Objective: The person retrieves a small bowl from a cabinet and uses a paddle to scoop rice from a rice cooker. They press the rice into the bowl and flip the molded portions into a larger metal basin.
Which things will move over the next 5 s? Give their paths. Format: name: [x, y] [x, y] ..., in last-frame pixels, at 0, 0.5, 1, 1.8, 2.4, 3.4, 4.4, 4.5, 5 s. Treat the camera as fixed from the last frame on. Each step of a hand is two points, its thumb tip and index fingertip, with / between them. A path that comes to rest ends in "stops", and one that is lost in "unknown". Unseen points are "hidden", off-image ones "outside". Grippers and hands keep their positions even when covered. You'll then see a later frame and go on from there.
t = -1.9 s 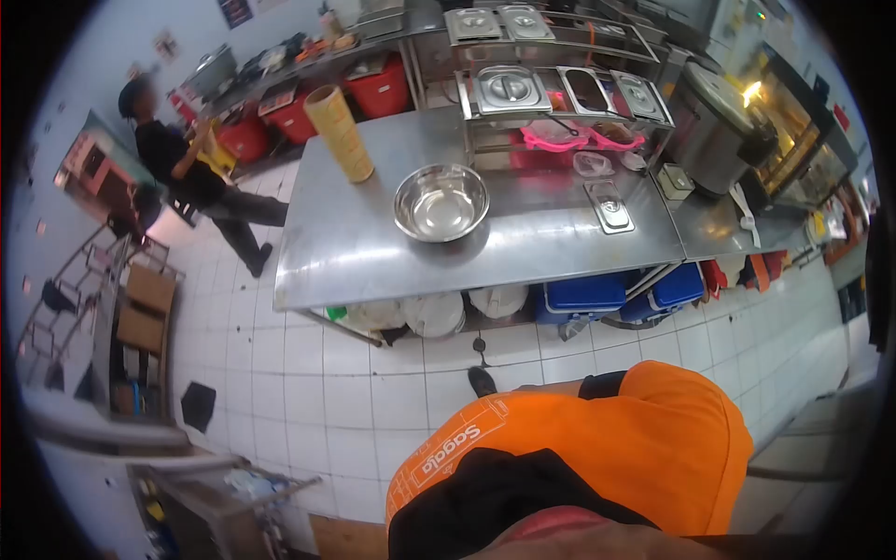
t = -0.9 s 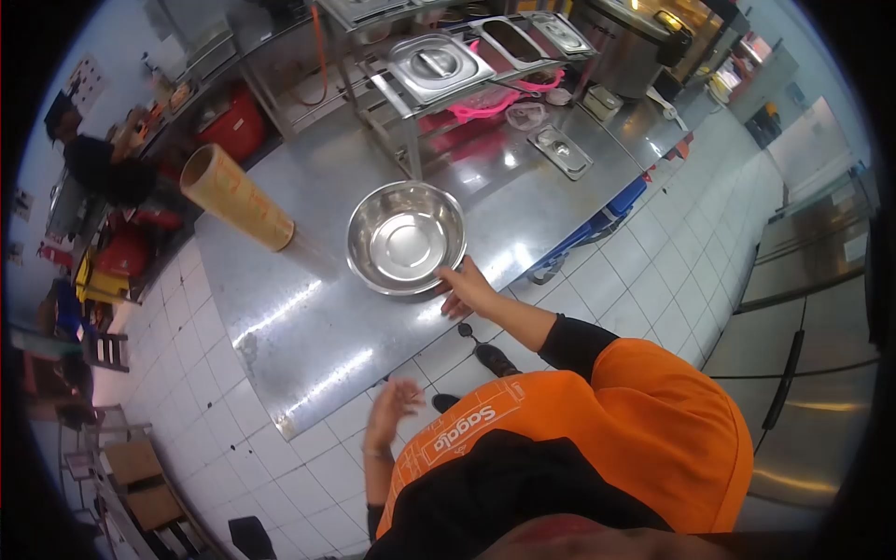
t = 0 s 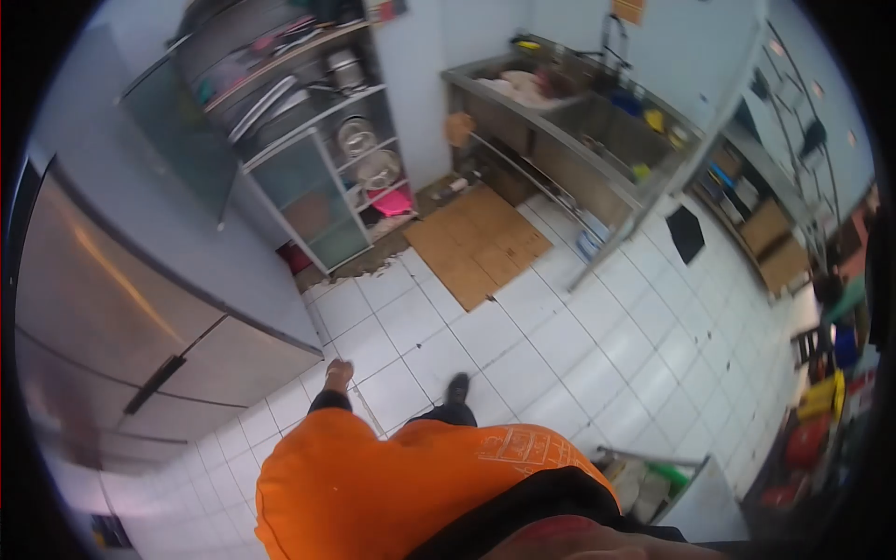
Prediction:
small black bowl: hidden hidden hidden hidden hidden [302, 59] [570, 504] [594, 506] [686, 524]
left hand: [350, 362]/[346, 368] [289, 386]/[295, 385] [323, 398]/[332, 402] [399, 410]/[411, 414] [370, 381]/[382, 384] [374, 374]/[384, 380] [549, 505]/[573, 507] [576, 510]/[600, 507] [666, 537]/[700, 516]
right hand: [573, 434]/[569, 434] [442, 275]/[442, 280] [364, 110]/[368, 110] [340, 17]/[345, 4] [334, 15]/[340, 2] [297, 67]/[301, 47] [505, 495]/[510, 498] [517, 500]/[524, 502] [581, 539]/[582, 542]

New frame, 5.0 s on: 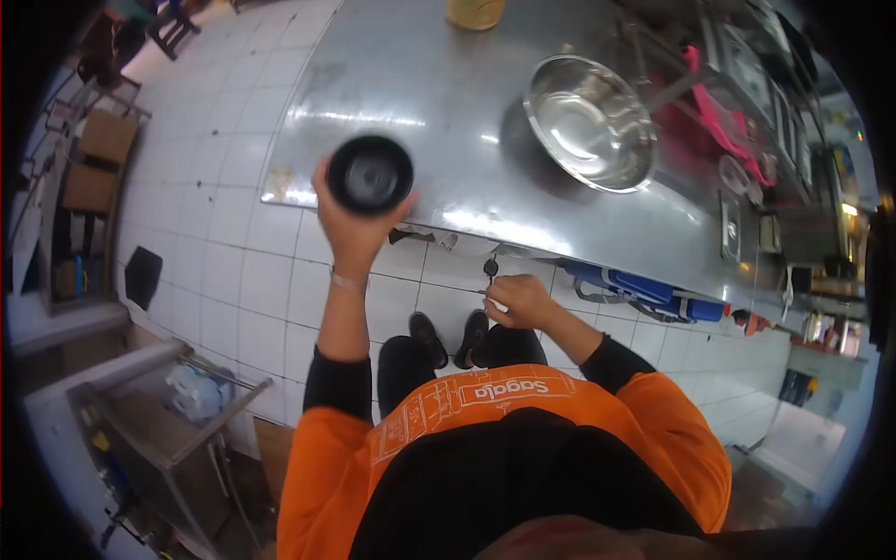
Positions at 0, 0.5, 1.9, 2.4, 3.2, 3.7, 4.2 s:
stainless steel basin: [589, 123] [589, 123] hidden hidden hidden hidden [651, 144]
small black bowl: [370, 175] [392, 169] [406, 203] [400, 199] [376, 169] hidden hidden
left hand: [415, 196]/[340, 154] [426, 183]/[395, 153] [455, 187]/[436, 165] [448, 189]/[429, 167] [423, 174]/[407, 139] [435, 201]/[399, 176] [320, 279]/[318, 238]
right hand: [492, 303]/[496, 299] [486, 223]/[483, 213] [512, 171]/[527, 156] [515, 145]/[529, 125] [513, 165]/[534, 146] [601, 263]/[599, 256] [708, 234]/[720, 201]

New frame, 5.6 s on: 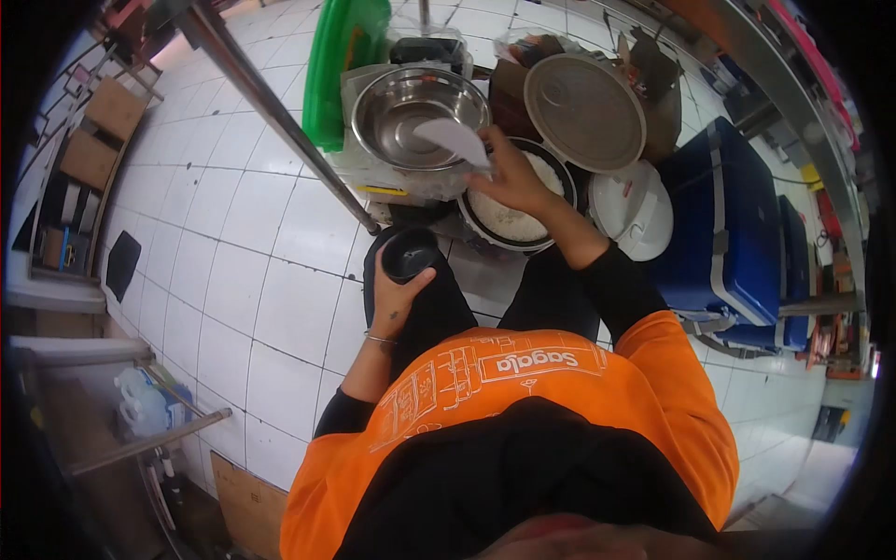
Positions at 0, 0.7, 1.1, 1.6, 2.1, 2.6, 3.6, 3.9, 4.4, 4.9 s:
small black bowl: [410, 255] [460, 221] [465, 224] [471, 223] [463, 224] [462, 238] [482, 262] [488, 257] [485, 259] [498, 268]
white rice paddle: [455, 141] [517, 183] [505, 182] [516, 202] [515, 204] [519, 204] [496, 204] [490, 204] [554, 172] [589, 116]
left hand: [432, 270]/[403, 240] [462, 231]/[459, 207] [470, 234]/[463, 208] [483, 237]/[469, 209] [469, 233]/[462, 211] [467, 252]/[460, 219] [495, 291]/[475, 231] [501, 284]/[481, 233] [498, 288]/[479, 235] [507, 299]/[495, 242]
right hand: [471, 172]/[473, 134] [532, 176]/[539, 172] [519, 177]/[520, 176] [512, 185]/[514, 184] [509, 188]/[514, 188] [517, 195]/[525, 186] [495, 204]/[493, 201] [511, 201]/[519, 198] [577, 168]/[601, 178] [619, 115]/[634, 130]

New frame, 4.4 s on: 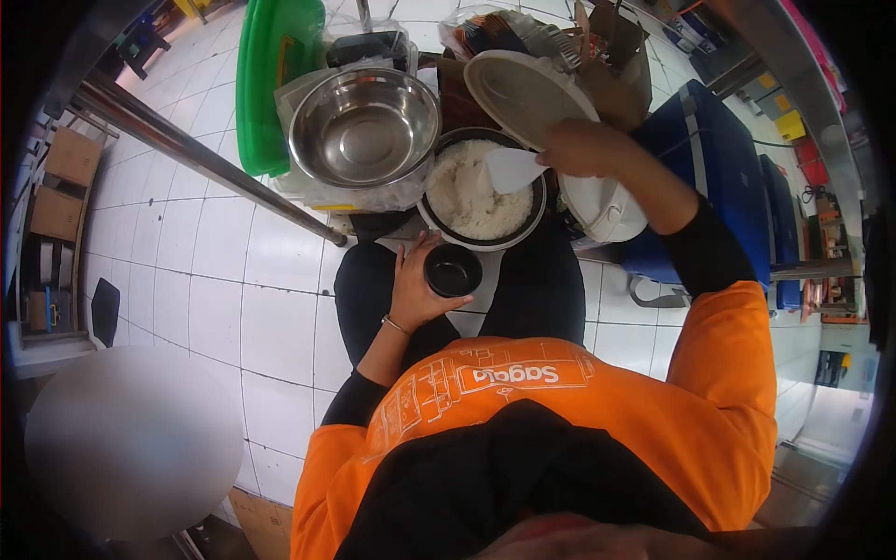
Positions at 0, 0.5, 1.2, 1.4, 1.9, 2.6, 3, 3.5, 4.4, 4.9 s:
small black bowl: [452, 270] [467, 278] [469, 271] [468, 268] [459, 276] [466, 263] [463, 255] [456, 243] [431, 258] [441, 270]
white rice paddle: [515, 169] [549, 99] [553, 91] [548, 96] [535, 169] [632, 75] [586, 90] [603, 87] [644, 102] [506, 185]
white rice cooker lid: [532, 104] [545, 90] [551, 90] [550, 91] [551, 95] [550, 100] [528, 109] [541, 107] [553, 110] [553, 110]
left hand: [469, 299]/[442, 245] [481, 309]/[461, 251] [481, 298]/[462, 247] [481, 295]/[458, 244] [477, 305]/[448, 252] [483, 287]/[454, 247] [473, 273]/[452, 242] [455, 255]/[449, 231] [438, 276]/[422, 237] [457, 294]/[432, 247]
right hand: [541, 162]/[569, 169] [584, 94]/[602, 109] [586, 90]/[606, 108] [584, 94]/[598, 108] [560, 166]/[571, 158] [605, 123]/[627, 107] [574, 140]/[595, 128] [587, 131]/[601, 124] [641, 132]/[635, 135] [535, 187]/[548, 183]

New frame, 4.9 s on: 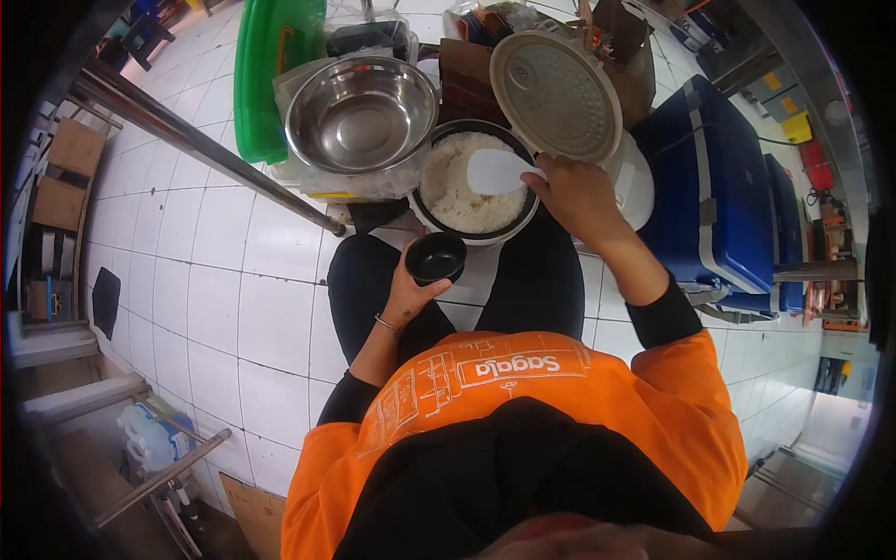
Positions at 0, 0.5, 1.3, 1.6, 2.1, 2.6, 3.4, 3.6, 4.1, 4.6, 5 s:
small black bowl: [435, 259] [447, 265] [452, 269] [455, 275] [436, 264] [462, 164] [568, 177] [562, 178] [459, 244] [415, 280] [418, 289]
white rice paddle: [501, 172] [521, 203] hidden hidden [540, 150] [597, 176] [557, 101] [555, 126] [522, 95] [504, 82] [489, 72]
white rice cooker lid: [556, 99] [556, 99] [556, 99] [556, 99] [533, 92] [564, 91] [548, 104] [523, 147] [475, 180] stops
brown cardboard box: [466, 80] [466, 80] [466, 80] [466, 80] [466, 80] [466, 80] [466, 80] [466, 80] [477, 98] [461, 97] [465, 84]
left hand: [451, 283]/[427, 235] [465, 294]/[440, 241] [468, 294]/[446, 248] [469, 302]/[450, 256] [454, 289]/[434, 244] [426, 192]/[459, 132] [593, 230]/[545, 136] [583, 228]/[543, 129] [486, 279]/[432, 215] [441, 304]/[388, 258] [445, 311]/[395, 266]
right hand: [531, 175]/[545, 171] [545, 198]/[557, 193] [493, 227]/[498, 220] [494, 240]/[495, 237] [566, 157]/[575, 139] [631, 189]/[632, 172] [560, 120]/[555, 107] [553, 129]/[552, 120] [526, 117]/[538, 117] [506, 86]/[520, 84] [510, 97]/[521, 77]

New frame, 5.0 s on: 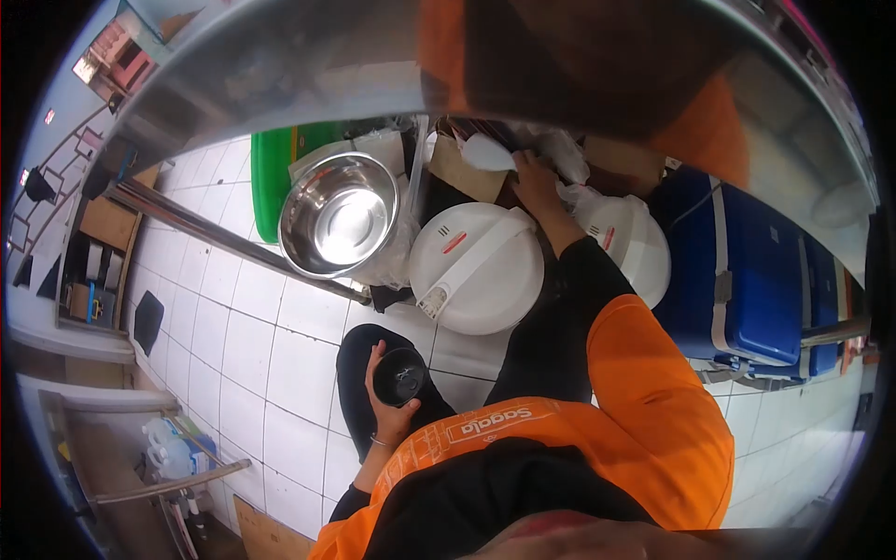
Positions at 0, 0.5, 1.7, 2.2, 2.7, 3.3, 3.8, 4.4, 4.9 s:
small black bowl: [400, 377] [401, 394] [380, 372] [417, 345] [419, 336] [420, 337] [416, 335] [424, 333] [409, 328]
white rice paddle: [490, 154] [480, 132] hidden [532, 127] [460, 224] [480, 275] [457, 222] [457, 241] [483, 248]
white rice cooker lid: [476, 267] [476, 267] [540, 176] [548, 165] stops
brown cardboard box: [466, 168] [461, 147] [454, 156] stops
left hand: [419, 401]/[386, 352] [430, 418]/[387, 374] [397, 395]/[368, 347] [422, 362]/[411, 322] [422, 351]/[418, 318] [415, 351]/[422, 317] [410, 347]/[416, 316] [414, 343]/[424, 312] [399, 337]/[416, 310]
right hand: [513, 178]/[522, 156] [501, 157]/[502, 150] [533, 141]/[547, 118] [590, 153]/[596, 139] [480, 210]/[481, 206] [501, 311]/[503, 300] [476, 212]/[474, 208] [484, 254]/[485, 248] [503, 256]/[513, 251]

